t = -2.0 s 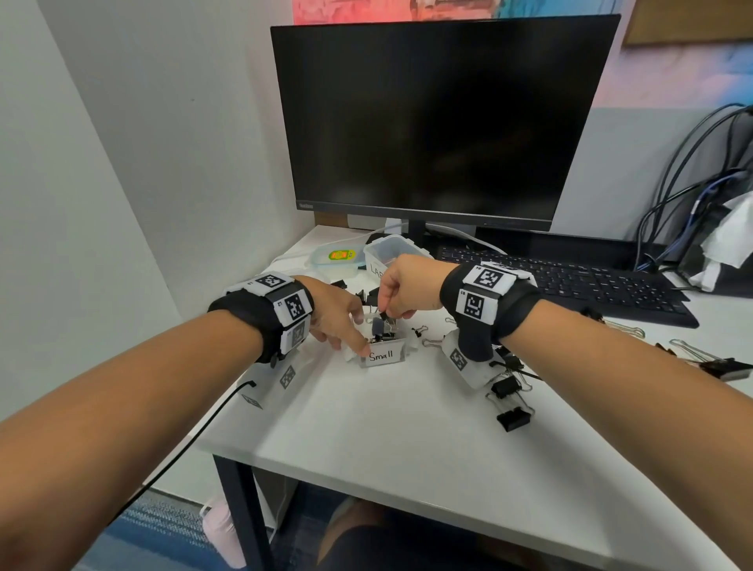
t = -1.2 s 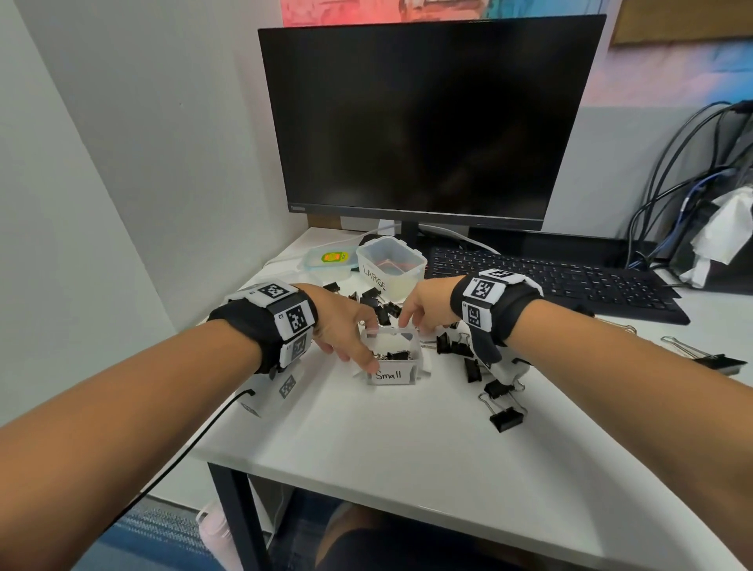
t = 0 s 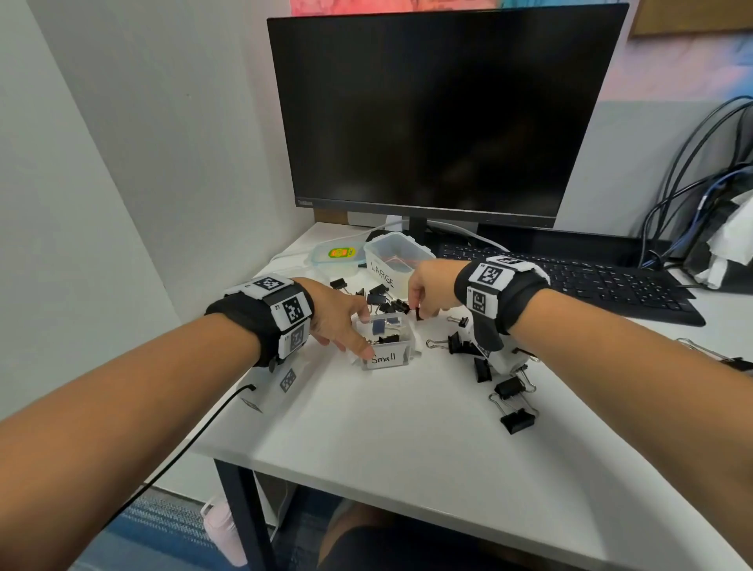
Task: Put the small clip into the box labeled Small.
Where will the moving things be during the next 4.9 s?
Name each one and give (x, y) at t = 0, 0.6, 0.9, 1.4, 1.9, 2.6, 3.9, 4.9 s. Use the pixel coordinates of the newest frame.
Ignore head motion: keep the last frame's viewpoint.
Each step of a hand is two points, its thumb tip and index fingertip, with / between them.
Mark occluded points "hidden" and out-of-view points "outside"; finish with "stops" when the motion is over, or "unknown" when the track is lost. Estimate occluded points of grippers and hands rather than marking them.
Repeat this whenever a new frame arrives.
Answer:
small black binder clip: (419, 313) (393, 314) hidden hidden hidden hidden hidden hidden
small black binder clip: (461, 321) (461, 321) (461, 321) (461, 320) (459, 322) (410, 327) hidden hidden
left hand: (375, 351)/(369, 321) (387, 358)/(373, 326) (397, 362)/(382, 334) (400, 355)/(389, 330) (395, 357)/(386, 336) (390, 365)/(370, 336) (360, 358)/(351, 334) (361, 355)/(353, 332)
right hand: (423, 314)/(414, 310) (400, 312)/(390, 311) (450, 302)/(441, 305) (465, 319)/(461, 314) (466, 322)/(463, 312) (414, 327)/(407, 320) (425, 302)/(411, 312) (418, 307)/(409, 312)

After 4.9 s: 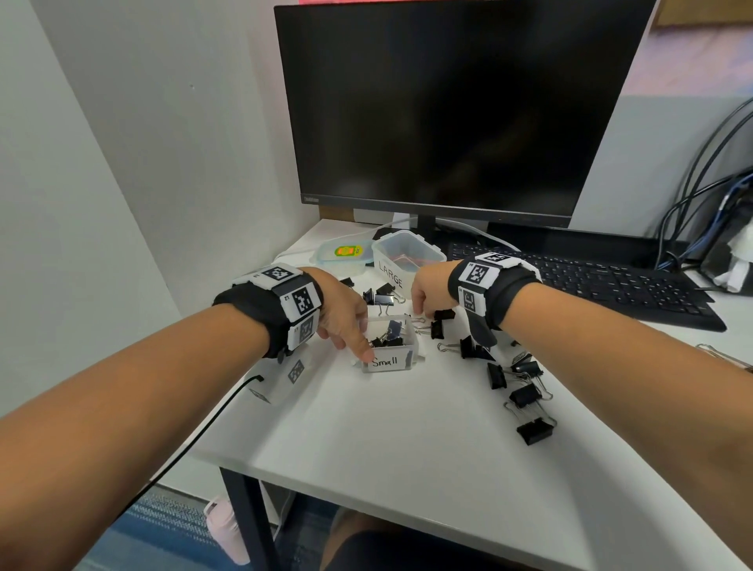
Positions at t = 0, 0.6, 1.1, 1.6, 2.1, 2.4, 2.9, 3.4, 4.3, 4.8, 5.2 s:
small black binder clip: hidden hidden (409, 306) (395, 327) hidden hidden hidden hidden hidden hidden hidden
small black binder clip: hidden hidden hidden hidden (450, 300) (450, 300) hidden hidden (452, 302) (451, 320) hidden
left hand: (371, 360)/(362, 334) (371, 358)/(362, 334) (373, 361)/(362, 337) (380, 365)/(365, 340) (398, 361)/(380, 337) (399, 359)/(383, 335) (399, 359)/(386, 335) (402, 357)/(388, 335) (410, 357)/(396, 325) (413, 379)/(406, 338) (429, 389)/(427, 347)
right hand: (429, 309)/(419, 314) (416, 323)/(410, 315) (414, 300)/(405, 303) (399, 312)/(391, 315) (470, 286)/(465, 291) (464, 289)/(447, 285) (468, 313)/(458, 309) (468, 322)/(473, 314) (458, 303)/(444, 299) (466, 319)/(447, 312) (480, 326)/(466, 324)

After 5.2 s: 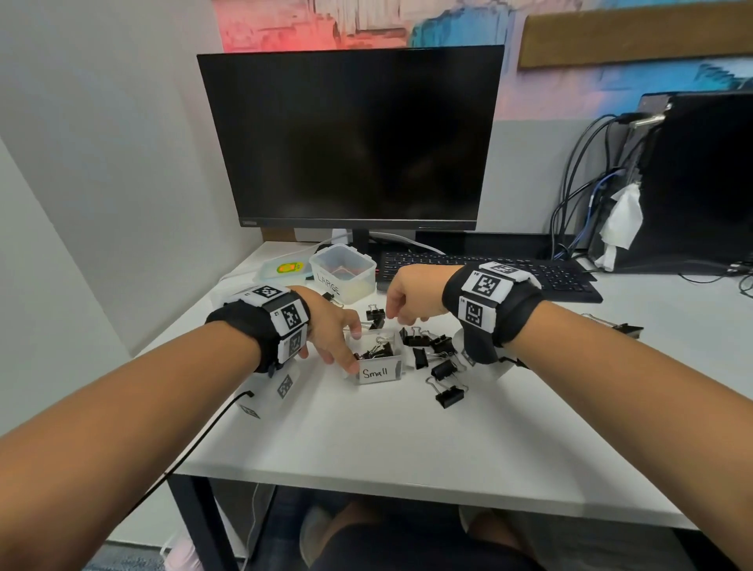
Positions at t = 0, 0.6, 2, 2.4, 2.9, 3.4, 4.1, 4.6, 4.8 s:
clear box labeled Small: (378, 357) (375, 360) (360, 371) (360, 371) (360, 371) (360, 371) (360, 371) (367, 372) (370, 371)
left hand: (358, 373)/(358, 340) (349, 376)/(359, 342) (298, 361)/(309, 336) (288, 361)/(297, 336) (293, 319)/(303, 297) (313, 330)/(328, 322) (342, 337)/(349, 320) (348, 392)/(369, 350) (349, 388)/(371, 353)
right hand: (399, 316)/(389, 317) (471, 333)/(457, 337) (416, 325)/(399, 326) (393, 314)/(372, 313) (383, 313)/(371, 318) (399, 308)/(387, 321) (425, 311)/(406, 323) (458, 326)/(440, 334) (470, 332)/(450, 345)

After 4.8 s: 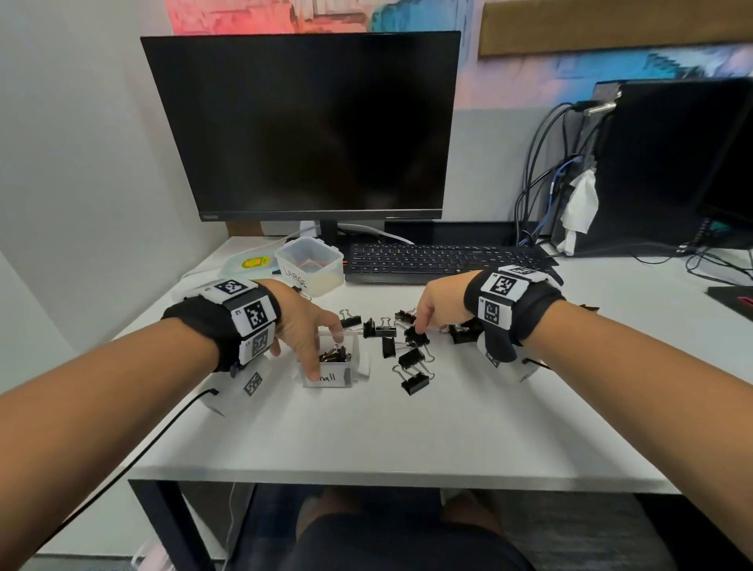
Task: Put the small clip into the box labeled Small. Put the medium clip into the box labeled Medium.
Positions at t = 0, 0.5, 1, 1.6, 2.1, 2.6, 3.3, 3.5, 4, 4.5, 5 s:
clear box labeled Small: (334, 361) (347, 365) (355, 330) (382, 286) (384, 290) (385, 280) stops
small black binder clip: hidden hidden hidden hidden hidden hidden (479, 347) (477, 346) (459, 345) (449, 351) (448, 352)
medium black binder clip: hidden (469, 341) (469, 341) (469, 341) (469, 341) (478, 340) (492, 355) (493, 353) (477, 351) (471, 350) (471, 351)
large black binder clip: hidden (480, 329) (479, 316) (488, 337) (495, 339) (495, 339) hidden hidden hidden hidden hidden
left hand: (314, 380)/(337, 344) (321, 381)/(355, 347) (336, 347)/(346, 323) (377, 298)/(361, 273) (377, 292)/(366, 269) (396, 293)/(401, 273) (460, 346)/(477, 339) (466, 347)/(474, 339) (455, 352)/(466, 332) (442, 352)/(445, 343) (453, 343)/(454, 332)
right hand: (436, 318)/(417, 333) (480, 307)/(462, 324) (501, 293)/(474, 306) (472, 329)/(463, 325) (467, 330)/(456, 323) (477, 335)/(470, 331) (500, 348)/(488, 343) (505, 349)/(498, 345) (516, 318)/(500, 316) (470, 361)/(483, 346) (478, 355)/(485, 344)

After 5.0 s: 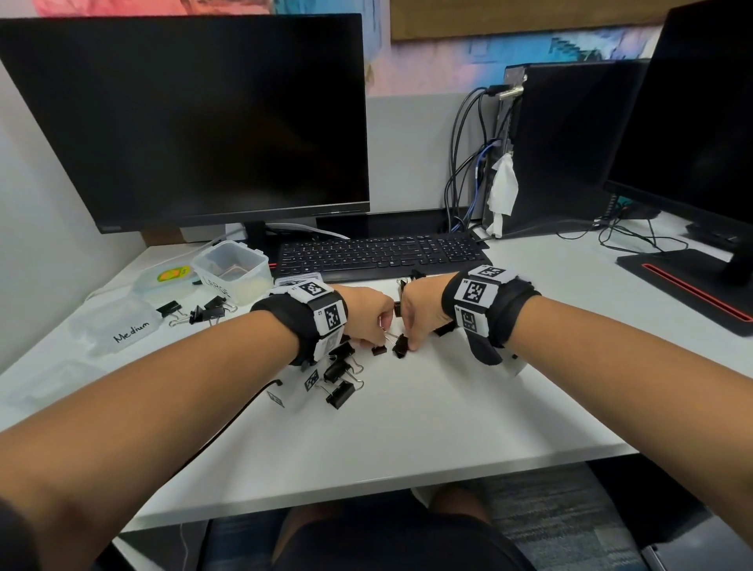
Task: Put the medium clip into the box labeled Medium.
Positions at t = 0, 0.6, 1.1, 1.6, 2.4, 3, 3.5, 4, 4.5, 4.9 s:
small black binder clip: (379, 350) (369, 348) (332, 314) (296, 280) hidden hidden hidden hidden hidden hidden
medium black binder clip: (299, 334) (299, 334) (299, 334) (299, 334) (299, 334) (299, 334) (299, 334) (285, 356) (259, 370) (259, 370)
medium black binder clip: hidden hidden hidden (347, 334) (347, 334) (347, 334) (345, 338) (348, 338) (316, 335) (304, 343)
left hand: (382, 340)/(384, 329) (366, 349)/(373, 338) (369, 344)/(367, 338) (286, 274)/(295, 277) (281, 279)/(300, 287) (277, 321)/(282, 320) (266, 355)/(279, 343) (264, 362)/(269, 356) (223, 346)/(238, 344) (210, 345)/(226, 313)
right hand: (408, 350)/(416, 337) (402, 351)/(415, 335) (402, 337)/(412, 320) (366, 313)/(371, 313) (367, 300)/(369, 302) (360, 310)/(355, 317) (350, 336)/(336, 330) (356, 339)/(345, 329) (321, 331)/(312, 327) (308, 342)/(299, 335)

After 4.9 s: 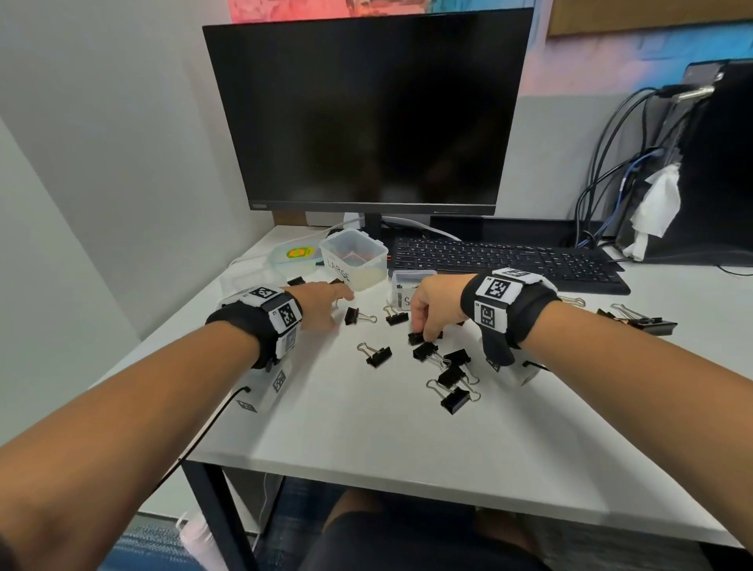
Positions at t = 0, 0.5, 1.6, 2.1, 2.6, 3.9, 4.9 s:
clear box labeled Medium: hidden hidden hidden hidden (263, 350) (317, 324) (308, 320)
medium black binder clip: (352, 316) (349, 332) (337, 336) stops
medium black binder clip: (416, 338) (404, 337) (389, 350) (388, 349) (390, 346) (387, 333) (385, 325)
left hand: (335, 323)/(349, 295) (353, 337)/(355, 318) (307, 337)/(297, 327) (254, 350)/(256, 328) (268, 339)/(274, 326) (286, 342)/(295, 317) (252, 389)/(248, 344)
right hand: (425, 337)/(414, 329) (414, 339)/(398, 328) (397, 353)/(379, 335) (370, 351)/(369, 340) (368, 349)/(367, 339) (390, 337)/(385, 332) (388, 328)/(382, 322)

